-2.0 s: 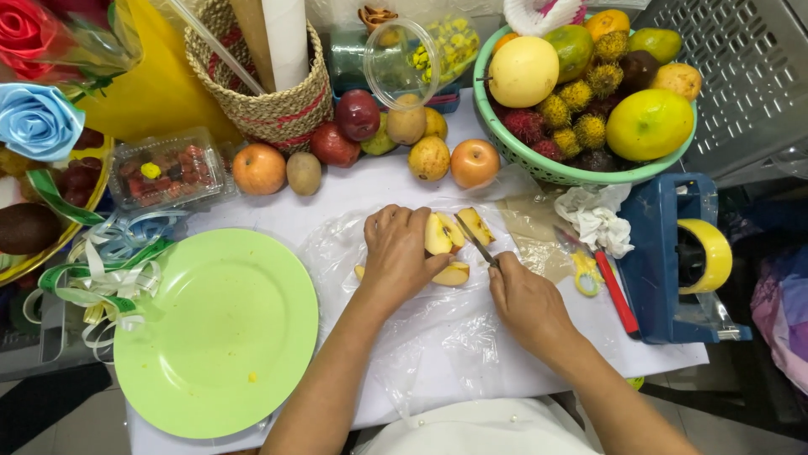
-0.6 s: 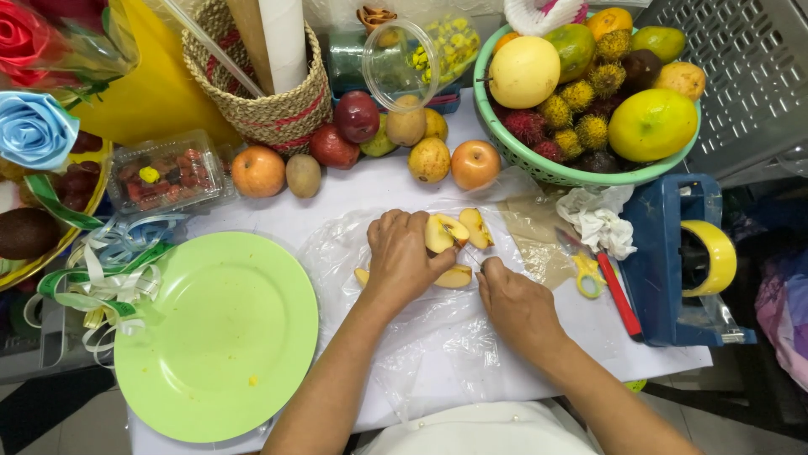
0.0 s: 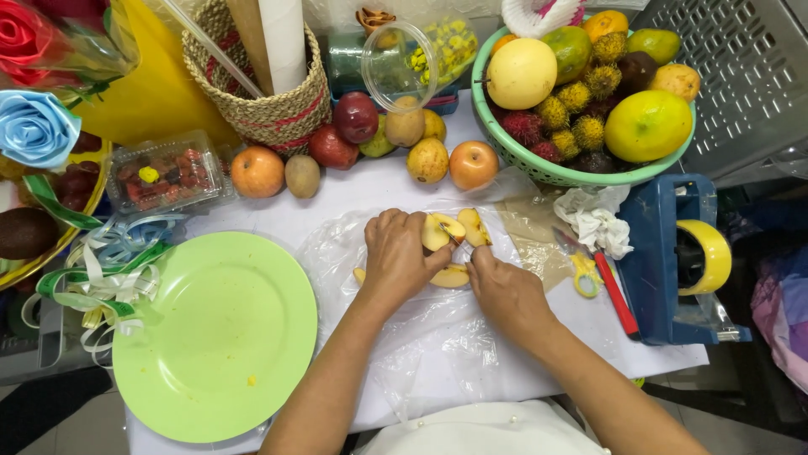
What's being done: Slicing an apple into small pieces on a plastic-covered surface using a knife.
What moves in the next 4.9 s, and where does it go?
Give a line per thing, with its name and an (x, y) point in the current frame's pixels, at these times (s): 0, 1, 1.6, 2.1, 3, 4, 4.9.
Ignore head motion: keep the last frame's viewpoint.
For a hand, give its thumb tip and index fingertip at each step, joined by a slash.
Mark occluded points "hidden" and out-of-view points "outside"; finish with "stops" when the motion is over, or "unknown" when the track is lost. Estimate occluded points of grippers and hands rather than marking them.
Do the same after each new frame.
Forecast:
left hand: (449, 250)/(422, 221) (451, 248)/(425, 223) (448, 242)/(423, 222) (436, 234)/(419, 224) (434, 263)/(422, 216) (442, 268)/(426, 226) (444, 250)/(418, 216)

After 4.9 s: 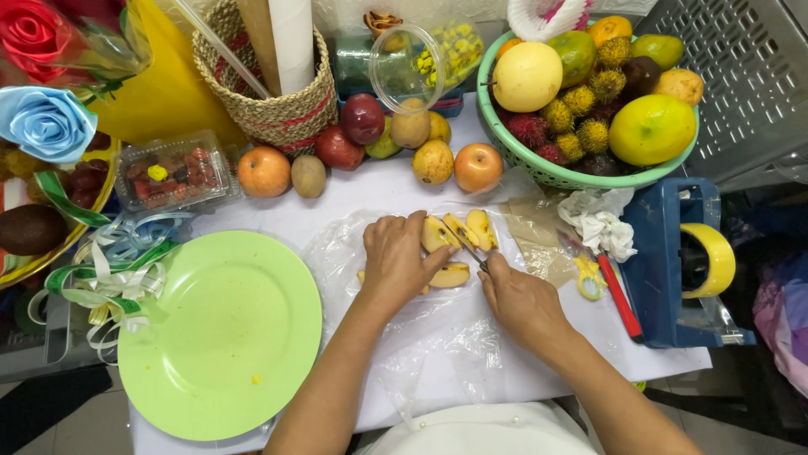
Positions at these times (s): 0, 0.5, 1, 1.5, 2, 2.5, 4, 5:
small paring knife: (471, 250) (471, 256) (467, 254) (463, 251) (456, 245) (463, 247) (452, 249) (459, 255)
left hand: (449, 251)/(423, 217) (449, 256)/(417, 216) (447, 254)/(417, 233) (448, 252)/(418, 237) (446, 248)/(417, 232) (454, 255)/(421, 236) (438, 260)/(416, 235) (429, 264)/(423, 207)
right hand: (483, 274)/(493, 277) (483, 279)/(495, 289) (478, 277)/(490, 284) (470, 272)/(484, 277) (464, 264)/(477, 268) (476, 270)/(490, 273) (458, 265)/(475, 270) (471, 275)/(480, 284)

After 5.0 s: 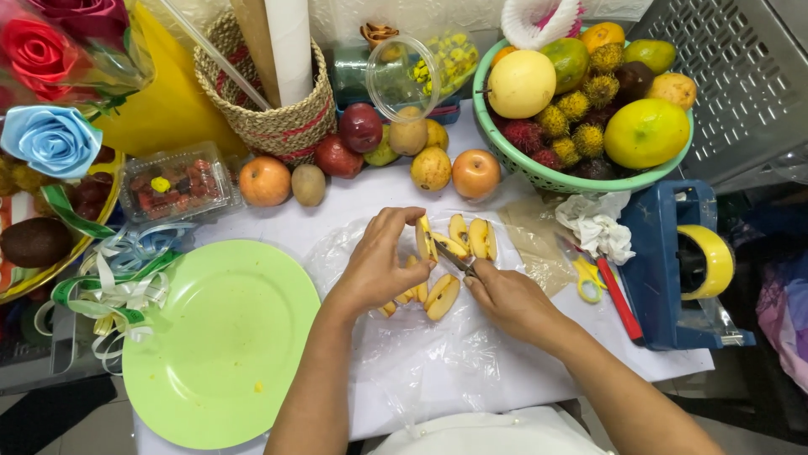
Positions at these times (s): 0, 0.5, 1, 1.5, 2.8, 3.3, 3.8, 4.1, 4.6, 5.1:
small paring knife: (458, 260) (532, 276) (552, 275) (547, 308) (533, 302) (532, 295) (529, 287) (551, 288) (543, 271) (534, 278)
large apple piece: (424, 240) (459, 255) (509, 274) (523, 273) (520, 279) (521, 281) (519, 273) (514, 271) (518, 281) (518, 288)
left hand: (429, 271)/(422, 214) (467, 287)/(458, 224) (521, 302)/(507, 242) (539, 301)/(521, 239) (523, 309)/(518, 249) (529, 312)/(520, 255) (532, 302)/(516, 245) (523, 305)/(518, 248) (517, 302)/(525, 263) (524, 309)/(527, 276)
right hand: (471, 281)/(480, 289) (530, 284)/(523, 275) (566, 288)/(557, 290) (567, 322)/(550, 293) (551, 314)/(537, 299) (548, 309)/(538, 284) (543, 299)/(540, 277) (568, 303)/(557, 303) (559, 283)/(555, 287) (551, 287)/(555, 297)

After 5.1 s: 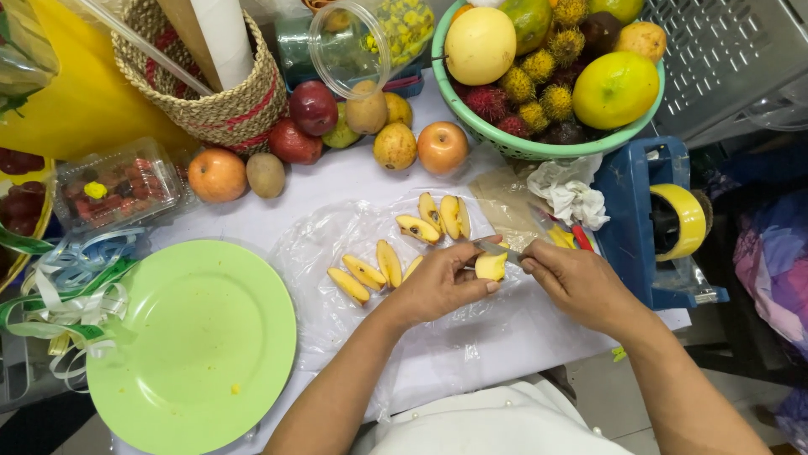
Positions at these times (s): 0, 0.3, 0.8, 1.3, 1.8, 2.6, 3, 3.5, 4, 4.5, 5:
small paring knife: (508, 253) (505, 248) (511, 238) (514, 270) (543, 263) (540, 227) (507, 253) (425, 247) (433, 241) (533, 237) (529, 229)
large apple piece: (490, 265) (489, 258) (484, 248) (485, 247) (495, 253) (480, 228) stops
thin apple slice: (429, 211) (429, 211) (429, 211) (429, 211) (429, 211) (429, 211) (429, 211) (425, 214) (423, 216) (512, 198) (517, 203)
thin apple slice: (418, 227) (418, 227) (418, 227) (418, 227) (418, 227) (418, 227) (418, 227) (418, 230) (417, 235) (503, 220) (503, 223)
left hand: (497, 286)/(500, 252) (498, 273)/(506, 245) (495, 272)/(492, 232) (503, 280)/(478, 224) (506, 282)/(485, 222) (442, 241)/(438, 192) (387, 234)/(406, 181) (396, 233)/(420, 202) (399, 226)/(406, 205) (487, 202)/(501, 182) (487, 202)/(497, 194)
right hand: (525, 261)/(530, 271) (522, 261)/(515, 271) (520, 252)/(515, 248) (531, 277)/(516, 274) (514, 276)/(523, 270) (527, 236)/(538, 229) (486, 257)/(505, 242) (442, 256)/(443, 222) (438, 251)/(438, 224) (515, 241)/(533, 217) (516, 247)/(532, 220)

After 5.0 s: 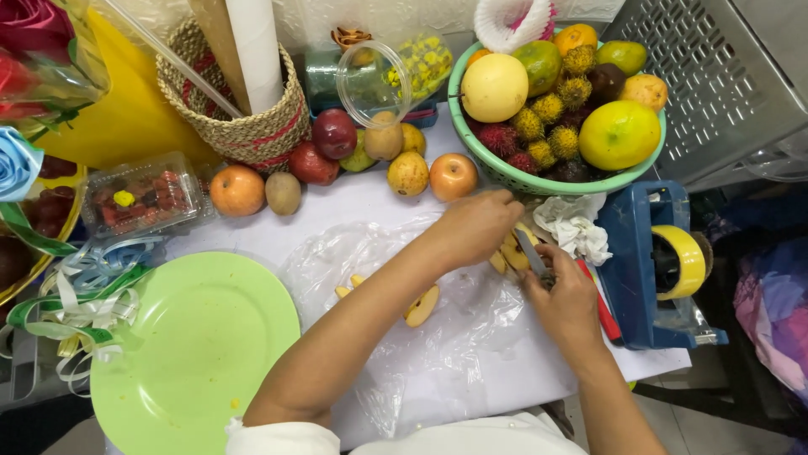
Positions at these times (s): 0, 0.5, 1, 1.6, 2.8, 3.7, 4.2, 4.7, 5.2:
small paring knife: (535, 259) (563, 266) (553, 264) (499, 258) (473, 247) (465, 239) (516, 235) (475, 252) (468, 248)
apple wedge with core: (459, 237) (456, 235) (463, 235) (444, 248) (442, 268) (449, 273) (437, 249) (431, 227) (434, 231)
left hand: (496, 231)/(506, 224) (438, 251)/(458, 218) (452, 256)/(464, 218) (443, 269)/(453, 207) (451, 287)/(462, 222) (459, 293)/(468, 240) (455, 279)/(445, 217) (434, 238)/(431, 196) (449, 248)/(437, 204)
right hand: (522, 276)/(538, 251) (549, 272)/(565, 259) (539, 273)/(546, 269) (510, 267)/(495, 248) (492, 257)/(473, 231) (482, 250)/(471, 235) (526, 232)/(513, 221) (492, 265)/(479, 238) (482, 264)/(475, 232)

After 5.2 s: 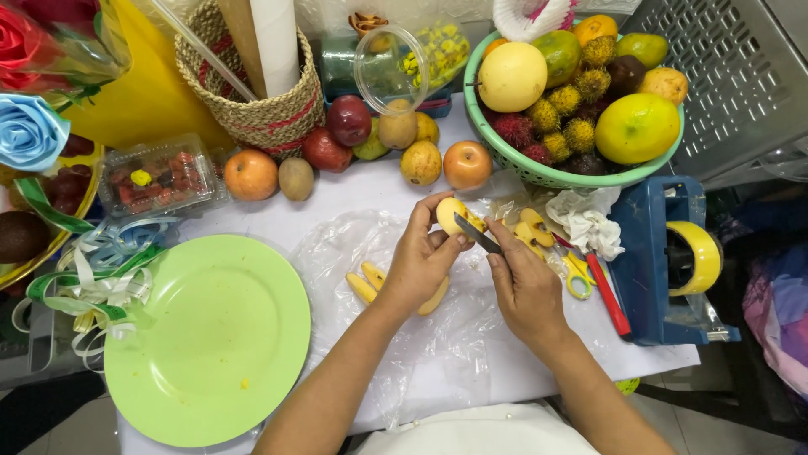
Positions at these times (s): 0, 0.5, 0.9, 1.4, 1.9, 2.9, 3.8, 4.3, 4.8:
small paring knife: (482, 239) (483, 228) (490, 231) (529, 208) (502, 260) (483, 247) (481, 233) stops
apple wedge with core: (454, 216) (466, 223) (468, 227) (467, 234) (465, 237) (468, 239) (469, 237) (473, 245) (470, 251)
left hand: (462, 238)/(451, 194) (470, 242)/(458, 197) (469, 242)/(461, 199) (458, 235)/(468, 200) (451, 231)/(469, 202) (456, 234)/(472, 207) (455, 229)/(474, 204) (461, 234)/(480, 212) (459, 236)/(480, 216)
right hand: (496, 255)/(490, 223) (500, 247)/(495, 229) (505, 242)/(495, 235) (544, 227)/(539, 214) (518, 271)/(500, 238) (499, 256)/(484, 225) (504, 250)/(485, 222) (498, 243)/(480, 208) (496, 247)/(479, 219)

